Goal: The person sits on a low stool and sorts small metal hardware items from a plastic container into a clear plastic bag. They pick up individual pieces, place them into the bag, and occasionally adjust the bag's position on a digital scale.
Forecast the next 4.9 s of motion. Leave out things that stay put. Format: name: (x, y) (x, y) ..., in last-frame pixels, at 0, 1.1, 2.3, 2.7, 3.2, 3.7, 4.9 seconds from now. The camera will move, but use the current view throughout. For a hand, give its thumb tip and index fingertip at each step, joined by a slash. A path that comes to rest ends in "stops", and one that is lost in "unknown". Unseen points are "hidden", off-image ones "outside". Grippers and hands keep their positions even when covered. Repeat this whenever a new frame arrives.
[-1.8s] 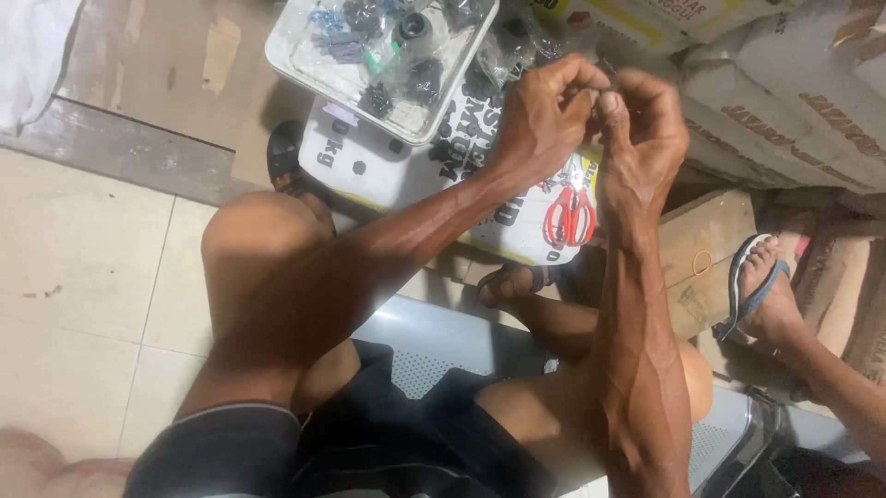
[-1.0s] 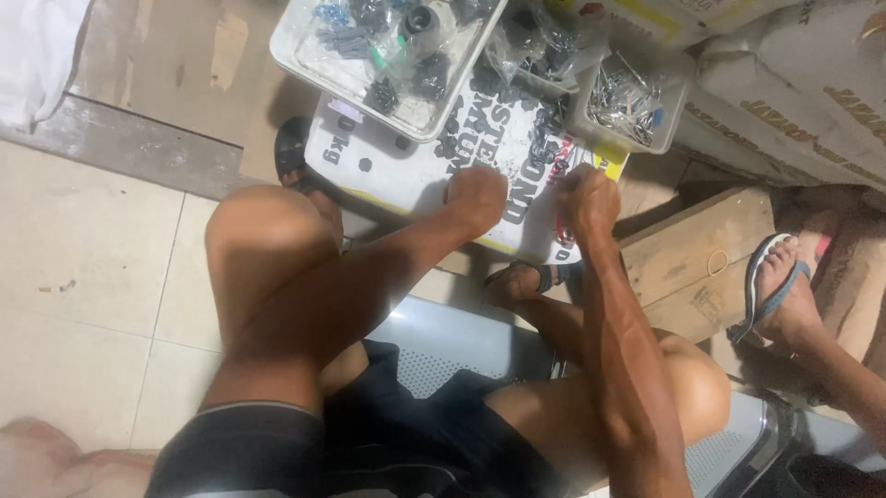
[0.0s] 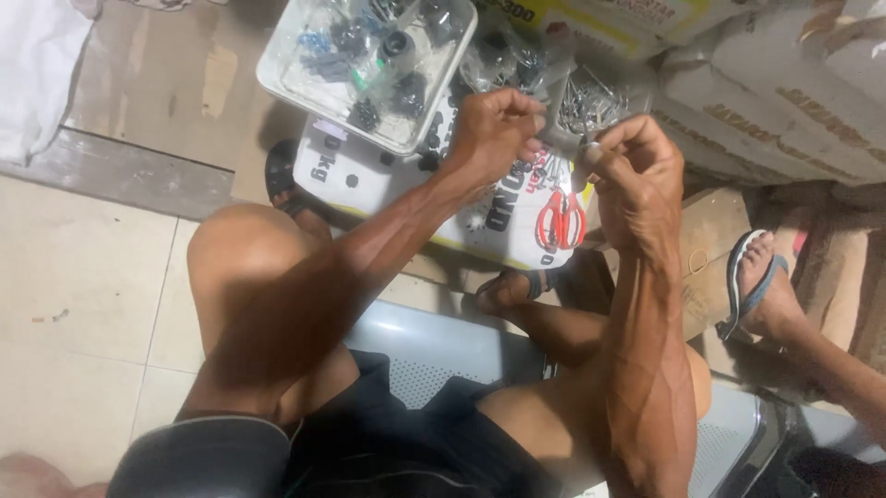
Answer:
small metal fitting: (587, 144) (555, 129) hidden hidden hidden hidden hidden
small metal fitting: hidden hidden hidden hidden hidden (587, 157) (541, 116)
left hand: (541, 121)/(542, 117) (549, 125)/(559, 130) (481, 125)/(486, 111) (486, 120)/(483, 109) (492, 129)/(495, 138) (528, 121)/(526, 112) (530, 100)/(531, 95)
right hand: (586, 151)/(607, 151) (559, 129)/(565, 123) (547, 191)/(536, 190) (549, 195)/(540, 188) (550, 176)/(545, 173) (600, 152)/(592, 160) (556, 119)/(554, 127)

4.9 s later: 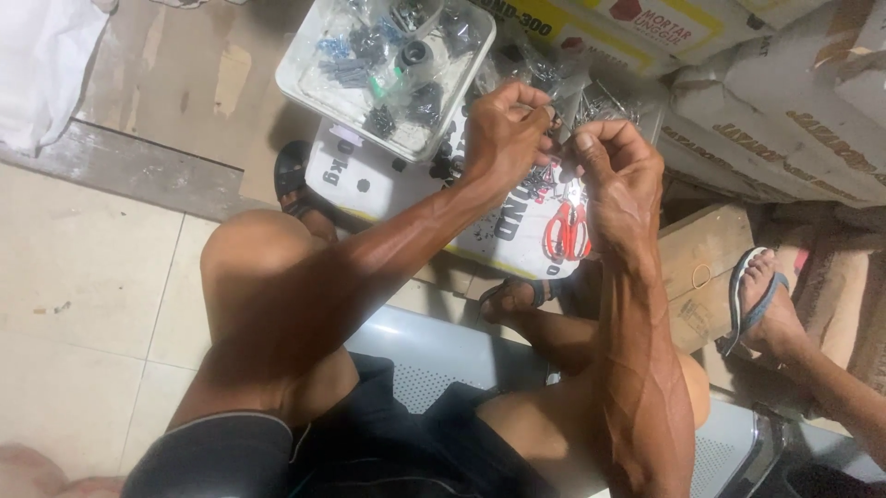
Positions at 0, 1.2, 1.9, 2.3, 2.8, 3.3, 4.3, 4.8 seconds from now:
small metal fitting: (561, 129) (572, 129) (563, 169) hidden hidden hidden hidden hidden
left hand: (549, 111)/(550, 106) (503, 128)/(511, 136) (533, 142)/(541, 135) (545, 128)/(550, 120) (544, 121)/(547, 119) (561, 105)/(563, 106) (583, 126)/(589, 137) (554, 104)/(553, 109)
right hand: (577, 133)/(575, 140) (581, 135)/(581, 129) (573, 171)/(562, 161) (567, 198)/(559, 196) (562, 201)/(567, 199) (591, 138)/(586, 126) (595, 140)/(593, 129) (560, 177)/(555, 164)

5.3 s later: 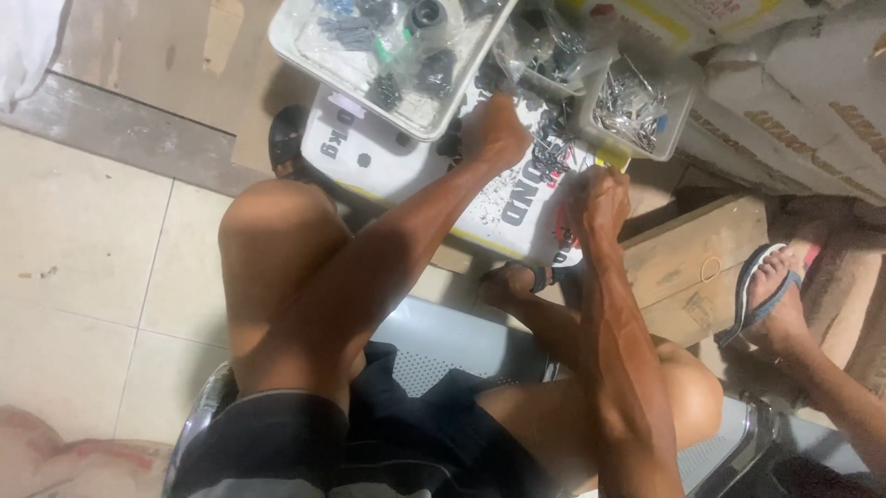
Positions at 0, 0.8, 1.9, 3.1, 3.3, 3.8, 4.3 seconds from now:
small metal fitting: hidden (600, 158) (606, 122) hidden hidden hidden hidden
left hand: (515, 133)/(512, 116) (509, 106)/(514, 98) (588, 86)/(588, 80) (559, 101)/(585, 85) (582, 86)/(587, 79) (563, 104)/(574, 80) (643, 121)/(634, 119)
right hand: (604, 172)/(597, 172) (608, 164)/(609, 165) (622, 136)/(619, 115) (589, 164)/(579, 167) (566, 164)/(566, 178) (529, 129)/(532, 136) (632, 123)/(634, 127)

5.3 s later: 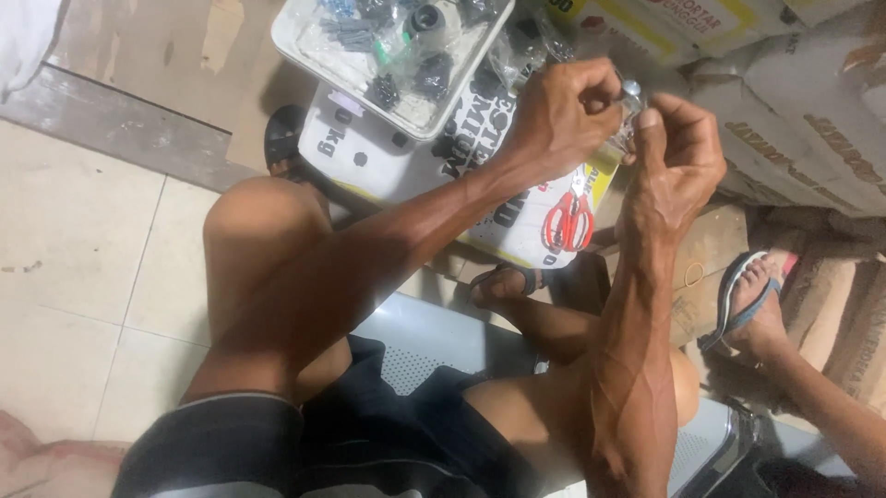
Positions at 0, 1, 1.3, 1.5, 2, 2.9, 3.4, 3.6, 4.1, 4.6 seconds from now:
small metal fitting: (630, 97) (602, 150) (647, 159) hidden hidden (580, 141) hidden hidden hidden hidden
left hand: (623, 106)/(611, 112) (576, 156)/(584, 159) (534, 151)/(541, 153) (497, 160)/(510, 165) (503, 114)/(504, 121) (567, 109)/(570, 121) (545, 142)/(544, 122) (549, 132)/(552, 136) (590, 147)/(585, 143) (585, 163)/(594, 157)
right hand: (646, 111)/(656, 100) (605, 160)/(610, 156) (658, 160)/(664, 161) (643, 158)/(650, 157) (615, 150)/(621, 152) (587, 145)/(586, 138) (539, 145)/(541, 155) (527, 156)/(526, 160) (548, 194)/(554, 181) (622, 157)/(615, 154)

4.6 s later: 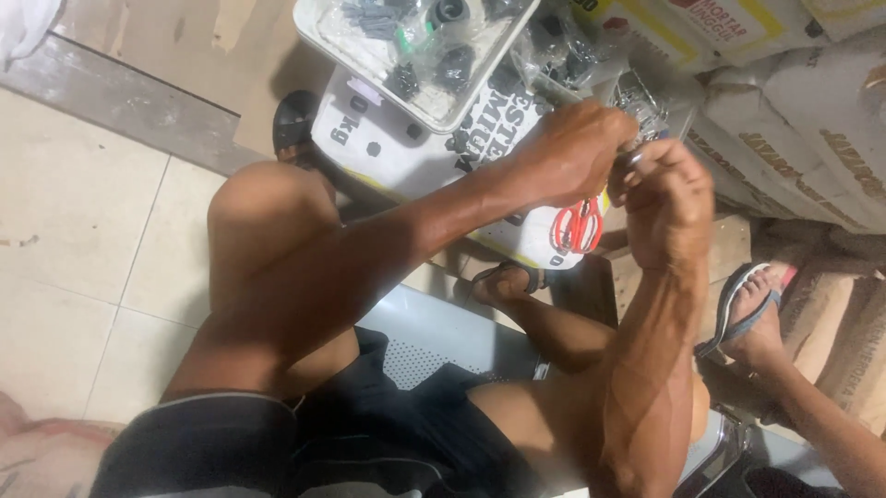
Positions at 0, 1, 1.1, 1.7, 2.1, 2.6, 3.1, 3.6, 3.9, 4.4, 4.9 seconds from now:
small metal fitting: (633, 159) (650, 134) (650, 132) (652, 130) (651, 143) hidden hidden hidden hidden hidden hidden
small metal fitting: hidden hidden hidden hidden hidden hidden hidden hidden (642, 154) (677, 127) (638, 132)
left hand: (602, 169)/(611, 164) (628, 142)/(634, 157) (632, 138)/(636, 153) (646, 142)/(642, 135) (646, 154)/(634, 151) (540, 118)/(565, 119) (602, 102)/(621, 94) (621, 120)/(614, 126) (614, 143)/(616, 157) (644, 138)/(636, 155) (604, 136)/(611, 154)
right hand: (642, 165)/(635, 161) (657, 146)/(661, 164) (649, 142)/(657, 158) (659, 134)/(661, 130) (653, 147)/(657, 148) (648, 162)/(646, 166) (554, 187)/(566, 176) (514, 150)/(521, 141) (651, 157)/(655, 150) (682, 137)/(680, 122) (644, 138)/(643, 146)

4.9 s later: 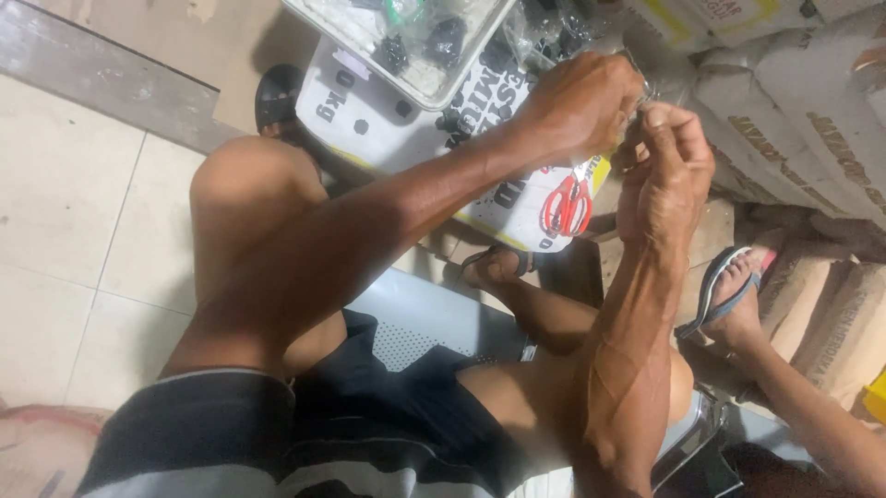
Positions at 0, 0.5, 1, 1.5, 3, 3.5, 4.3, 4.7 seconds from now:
small metal fitting: (642, 107) (630, 125) hidden hidden hidden hidden hidden hidden
small metal fitting: hidden hidden hidden hidden (637, 115) (624, 116) (606, 145) hidden
left hand: (606, 112)/(613, 129) (608, 83)/(611, 89) (589, 58)/(578, 87) (557, 91)/(563, 104) (616, 121)/(620, 138) (587, 121)/(595, 138) (592, 121)/(586, 112) (543, 83)/(557, 104)
right hand: (649, 111)/(648, 120) (629, 134)/(636, 125) (565, 174)/(569, 184) (551, 139)/(552, 160) (657, 118)/(641, 125) (637, 121)/(627, 129) (607, 157)/(609, 147) (570, 176)/(568, 171)

